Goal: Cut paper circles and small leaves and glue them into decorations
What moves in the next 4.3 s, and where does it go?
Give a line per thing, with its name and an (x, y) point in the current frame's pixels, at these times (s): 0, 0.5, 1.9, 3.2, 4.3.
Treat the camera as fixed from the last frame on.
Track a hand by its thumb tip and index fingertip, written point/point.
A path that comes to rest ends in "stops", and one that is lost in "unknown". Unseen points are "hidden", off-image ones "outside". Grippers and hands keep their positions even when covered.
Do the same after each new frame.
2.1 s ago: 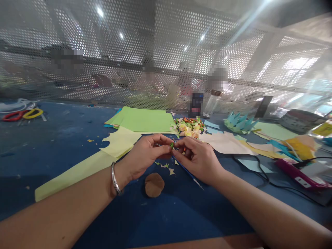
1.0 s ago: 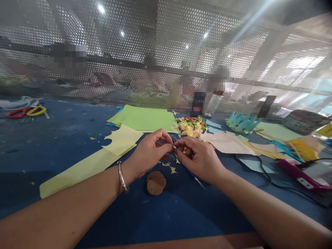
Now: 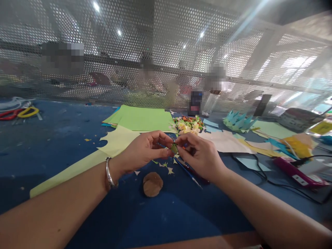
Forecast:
small green paper leaf: (174, 148) (174, 146) (167, 145) (150, 128) (154, 133)
blue hot glue gun: hidden hidden (181, 146) (190, 126) (190, 125)
left hand: (176, 152)/(173, 143) (173, 148)/(171, 143) (167, 144)/(163, 141) (147, 127)/(141, 122) (153, 131)/(152, 130)
right hand: (180, 148)/(177, 146) (179, 146)/(177, 148) (178, 150)/(177, 148) (194, 132)/(198, 134) (188, 140)/(196, 148)

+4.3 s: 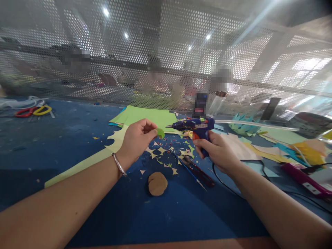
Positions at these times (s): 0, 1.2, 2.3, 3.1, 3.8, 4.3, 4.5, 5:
small green paper leaf: (160, 133) (162, 138) (162, 138) (166, 136) (172, 139) (177, 143) (176, 145) (174, 163)
blue hot glue gun: (196, 126) (190, 134) (191, 133) (191, 135) (184, 144) stops
left hand: (159, 131)/(158, 130) (161, 135)/(161, 136) (161, 136)/(161, 136) (164, 134)/(163, 133) (172, 138)/(166, 138) (178, 145)/(174, 143) (179, 147)/(174, 147) (172, 157)/(167, 161)
right hand: (193, 141)/(202, 149) (193, 145)/(202, 152) (193, 144)/(204, 151) (190, 140)/(197, 146) (183, 144)/(185, 147) (183, 147)/(183, 151) (182, 147)/(181, 152) (193, 135)/(194, 142)

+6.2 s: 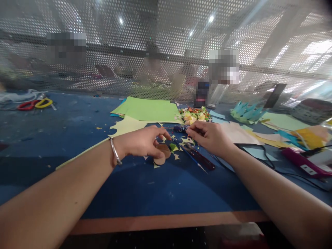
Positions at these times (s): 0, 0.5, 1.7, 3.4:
smaller brown cardboard circle: (159, 159) (149, 159) stops
scalloped yellow paper scrap: (128, 125) (128, 125) hidden (118, 128)
left hand: (163, 156)/(169, 140) (159, 145)/(160, 140) unknown
right hand: (188, 132)/(190, 136) (184, 145)/(189, 149) (192, 153)/(197, 154) (194, 153)/(197, 155)

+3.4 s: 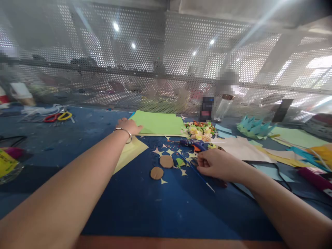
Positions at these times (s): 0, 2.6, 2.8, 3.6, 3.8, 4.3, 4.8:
scalloped yellow paper scrap: (130, 142) (119, 147) (121, 142) (154, 124) stops
long yellow paper strip: (126, 154) (126, 154) (126, 154) (119, 161) (120, 162) (130, 165) (162, 193)
dark red-handled snips: (219, 181) hidden hidden hidden hidden (210, 162) (201, 151)
right hand: (203, 169)/(205, 171) (205, 163)/(209, 168) (205, 163)/(209, 167) (206, 163)/(210, 166) (205, 163)/(210, 166) (200, 151)/(208, 158) (191, 146)/(193, 146)

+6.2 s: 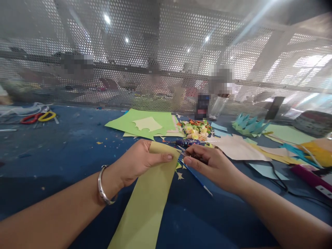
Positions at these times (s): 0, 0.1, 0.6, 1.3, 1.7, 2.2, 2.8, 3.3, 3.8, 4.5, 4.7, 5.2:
long yellow paper strip: (147, 202) (147, 202) (147, 201) (146, 202) (147, 202) (144, 204) (144, 205) (147, 206) (149, 208) (151, 210) (153, 210) (157, 206)
dark red-handled snips: (189, 154) (189, 154) (188, 157) (188, 157) (188, 158) (187, 158) (187, 160) stops
left hand: (177, 158)/(175, 159) (178, 158)/(175, 159) (178, 160)/(175, 162) (179, 161)/(176, 163) (179, 159)/(177, 165) (181, 162)/(179, 167) (181, 165)/(180, 169) (182, 167)/(180, 170) (184, 168)/(182, 171) (186, 171)/(182, 174) (187, 172)/(183, 175) (182, 165)/(179, 171)
right hand: (183, 159)/(187, 164) (183, 160)/(187, 165) (183, 162)/(190, 169) (183, 162)/(190, 170) (183, 162)/(189, 170) (182, 163)/(190, 171) (182, 165)/(191, 173) (182, 165)/(193, 174) (182, 165)/(193, 174) (182, 167)/(197, 175) (182, 166)/(197, 175) (183, 165)/(199, 173)

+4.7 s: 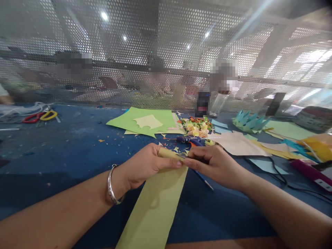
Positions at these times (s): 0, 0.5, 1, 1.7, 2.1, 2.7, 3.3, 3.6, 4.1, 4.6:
long yellow paper strip: (156, 202) (160, 198) (161, 199) (160, 200) (161, 200) (161, 199) (155, 198) (161, 199) (161, 200) (165, 200)
left hand: (189, 165)/(185, 169) (184, 159)/(181, 165) (185, 160)/(182, 166) stops

